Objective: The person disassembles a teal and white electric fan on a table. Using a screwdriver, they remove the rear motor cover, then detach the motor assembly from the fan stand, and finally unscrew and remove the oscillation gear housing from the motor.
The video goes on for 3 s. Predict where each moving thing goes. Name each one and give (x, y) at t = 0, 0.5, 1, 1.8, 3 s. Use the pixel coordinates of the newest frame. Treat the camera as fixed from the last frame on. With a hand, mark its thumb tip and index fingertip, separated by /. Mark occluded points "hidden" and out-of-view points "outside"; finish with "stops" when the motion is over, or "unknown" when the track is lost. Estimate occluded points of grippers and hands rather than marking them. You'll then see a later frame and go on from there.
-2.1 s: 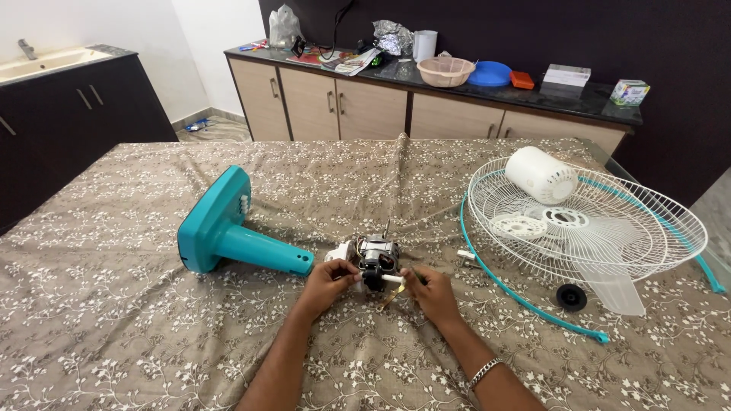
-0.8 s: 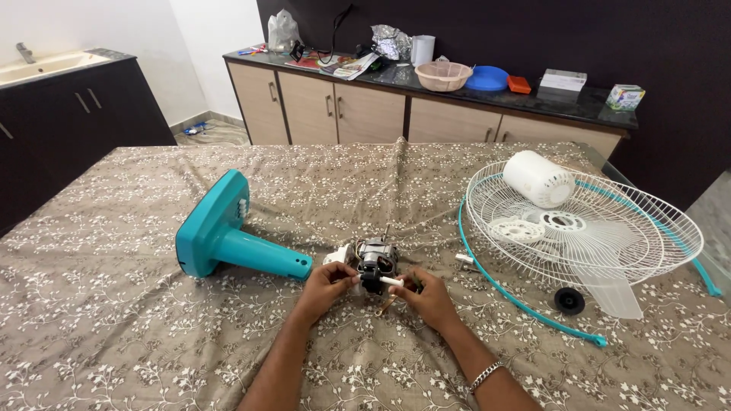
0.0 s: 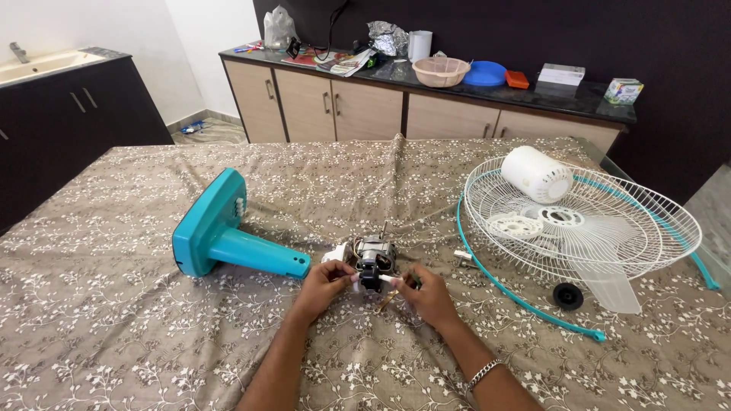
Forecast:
white oscillation knob: (388, 279) (402, 282) (436, 268) (472, 274) hidden
small yellow screwdriver: (387, 298) (387, 298) (387, 298) (396, 304) (457, 263)
left hand: (353, 278)/(354, 276) (354, 277)/(354, 276) (359, 281)/(349, 281) (386, 313)/(390, 305) (388, 293)/(360, 267)
right hand: (396, 282)/(403, 287) (388, 293)/(401, 280) (427, 271)/(428, 268) (409, 296)/(413, 279) (455, 268)/(458, 254)

